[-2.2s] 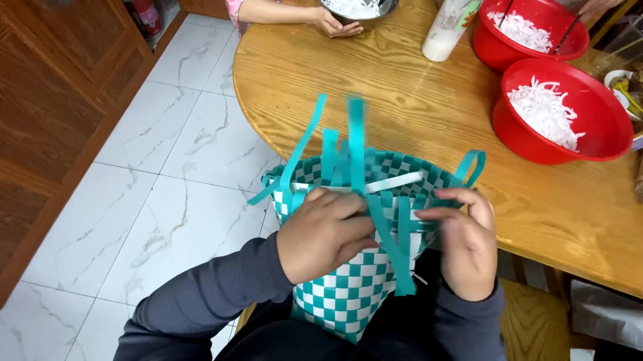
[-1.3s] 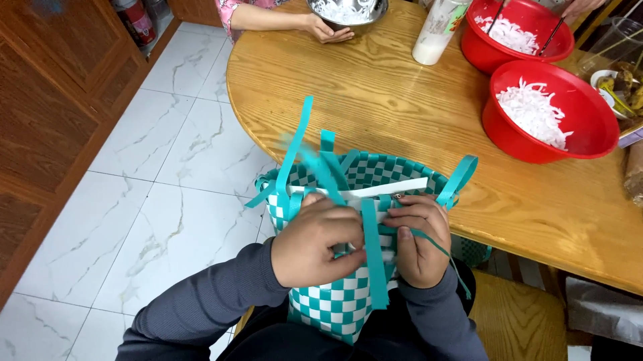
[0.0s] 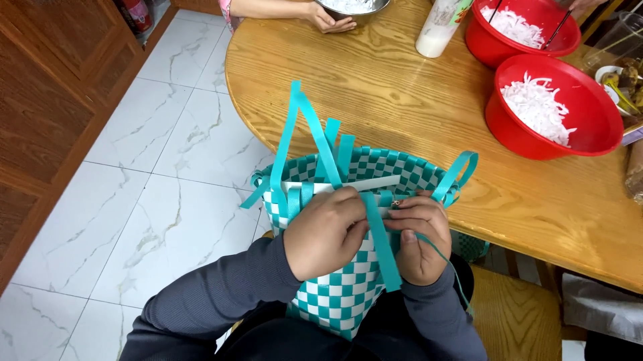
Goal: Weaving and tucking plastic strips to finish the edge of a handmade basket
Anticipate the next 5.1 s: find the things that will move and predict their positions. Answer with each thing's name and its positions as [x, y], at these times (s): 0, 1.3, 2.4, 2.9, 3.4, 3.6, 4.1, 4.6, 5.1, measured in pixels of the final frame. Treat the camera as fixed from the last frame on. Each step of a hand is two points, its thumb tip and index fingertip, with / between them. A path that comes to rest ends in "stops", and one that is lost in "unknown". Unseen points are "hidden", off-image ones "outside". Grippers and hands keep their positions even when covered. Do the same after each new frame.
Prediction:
left hand: [363, 218]/[363, 227] [364, 214]/[365, 216] [363, 210]/[364, 215] [371, 207]/[364, 217] [364, 214]/[365, 215] [357, 215]/[359, 219] [348, 212]/[355, 221] [352, 210]/[359, 217] [345, 215]/[359, 220]
right hand: [413, 227]/[387, 220] [424, 217]/[410, 212] [398, 213]/[412, 191] [405, 208]/[414, 195] [411, 215]/[414, 200] [407, 214]/[411, 198] [398, 211]/[406, 196] [394, 218]/[388, 215] [383, 227]/[388, 209]

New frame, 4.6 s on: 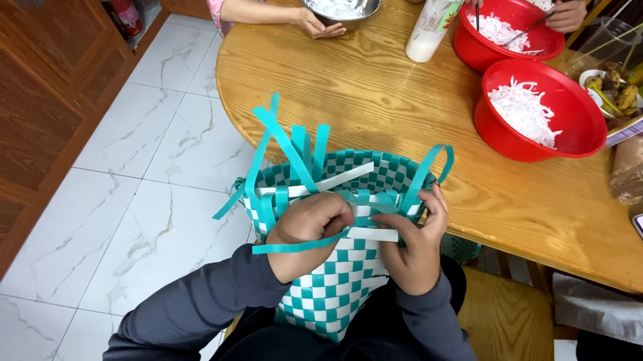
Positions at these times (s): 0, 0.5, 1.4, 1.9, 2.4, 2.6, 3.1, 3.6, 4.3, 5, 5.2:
left hand: [342, 214]/[349, 221] [336, 219]/[350, 224] [341, 219]/[335, 224] [349, 222]/[345, 223] [320, 221]/[313, 222] [312, 218]/[333, 221] [332, 221]/[341, 218] [328, 226]/[336, 229] [320, 238]/[329, 238] [333, 219]/[337, 229] [335, 218]/[332, 227]
right hand: [385, 221]/[379, 218] [374, 231]/[379, 212] [365, 227]/[375, 226] [368, 235]/[383, 231] [399, 260]/[417, 230] [398, 286]/[382, 271] [383, 239]/[391, 226] [390, 241]/[390, 230] [371, 241]/[376, 228] [376, 238]/[386, 218] [383, 232]/[385, 214]

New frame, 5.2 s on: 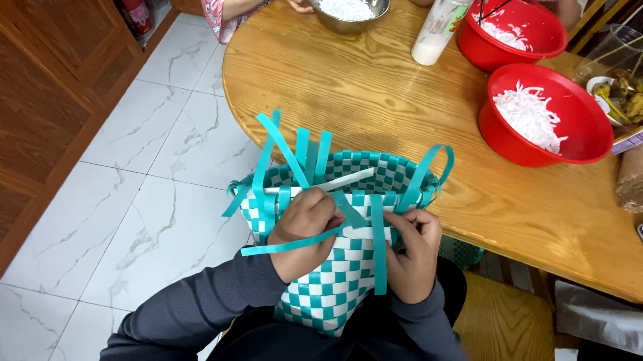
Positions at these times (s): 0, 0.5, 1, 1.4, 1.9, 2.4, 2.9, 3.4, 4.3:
left hand: [336, 214]/[333, 223] [333, 217]/[331, 226] [339, 217]/[333, 227] [344, 222]/[337, 233] [337, 225]/[333, 227] [338, 233]/[339, 234] stops
right hand: [384, 230]/[387, 213] [394, 224]/[387, 209] [389, 219]/[389, 213] [395, 223]/[394, 212] [389, 227]/[377, 213] [377, 238]/[375, 227] [375, 241]/[372, 227] [374, 243]/[372, 230] [370, 226]/[375, 231]

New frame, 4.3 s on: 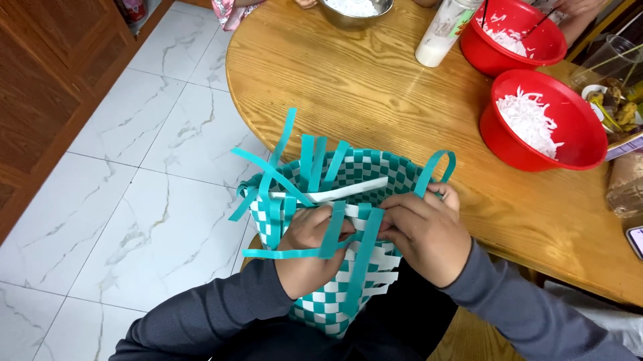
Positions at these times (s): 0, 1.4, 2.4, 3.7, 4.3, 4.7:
left hand: [350, 234]/[352, 235] [371, 280]/[370, 274] [381, 228]/[380, 222] [341, 250]/[320, 234] [370, 226]/[362, 229] [355, 232]/[355, 224]
right hand: [378, 226]/[383, 231] [374, 223]/[364, 217] [383, 202]/[365, 197] [363, 235]/[369, 230] [374, 223]/[384, 233] [384, 230]/[389, 239]

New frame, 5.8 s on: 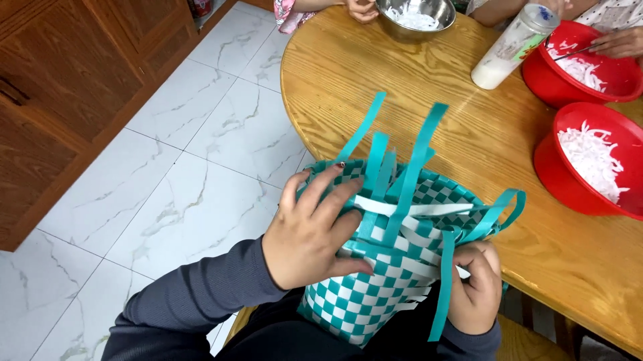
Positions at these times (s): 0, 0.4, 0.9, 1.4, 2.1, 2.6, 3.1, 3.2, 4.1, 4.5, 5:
teal and white woven basket: [378, 248] [383, 249] [386, 254] [382, 253] [390, 252] [376, 244] [375, 241] [378, 239] [383, 245] stops
left hand: [381, 274]/[350, 221] [374, 290]/[351, 249] [377, 281]/[354, 250] [368, 267]/[351, 246] [331, 245]/[338, 237] [404, 252]/[397, 248] [420, 261]/[418, 253] [419, 259]/[412, 253] [385, 257]/[375, 260] [382, 249]/[371, 253] [392, 270]/[393, 277]
right hand: [450, 253]/[449, 267] [446, 266]/[448, 282] [408, 270]/[446, 279] [420, 265]/[424, 278] [449, 269]/[448, 283] [405, 245]/[432, 264] [433, 254]/[426, 249] [444, 250]/[438, 236] [395, 241]/[386, 234] [404, 245]/[391, 242] [413, 243]/[392, 243]

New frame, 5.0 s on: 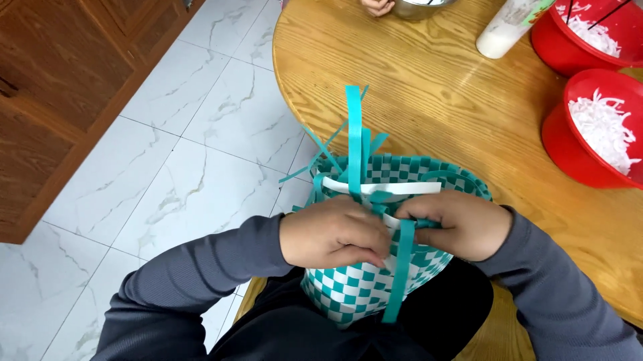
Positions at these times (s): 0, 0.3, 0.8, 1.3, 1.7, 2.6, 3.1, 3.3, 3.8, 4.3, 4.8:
left hand: [388, 257]/[389, 264] [374, 264]/[376, 268] [396, 249]/[401, 250] [418, 251]/[422, 250] [416, 259]/[417, 259] [372, 239]/[366, 227] [379, 234]/[378, 233] [377, 234]/[378, 233] [418, 255]/[408, 246] [408, 247]/[405, 249] [399, 237]/[406, 239]
right hand: [411, 226]/[390, 227] [411, 227]/[391, 228] [411, 224]/[392, 228] [413, 224]/[399, 233] [419, 226]/[399, 232] [415, 225]/[402, 227] [417, 221]/[401, 222] [416, 221]/[400, 220] [412, 230]/[401, 233] [408, 214]/[390, 223] [416, 206]/[391, 218]

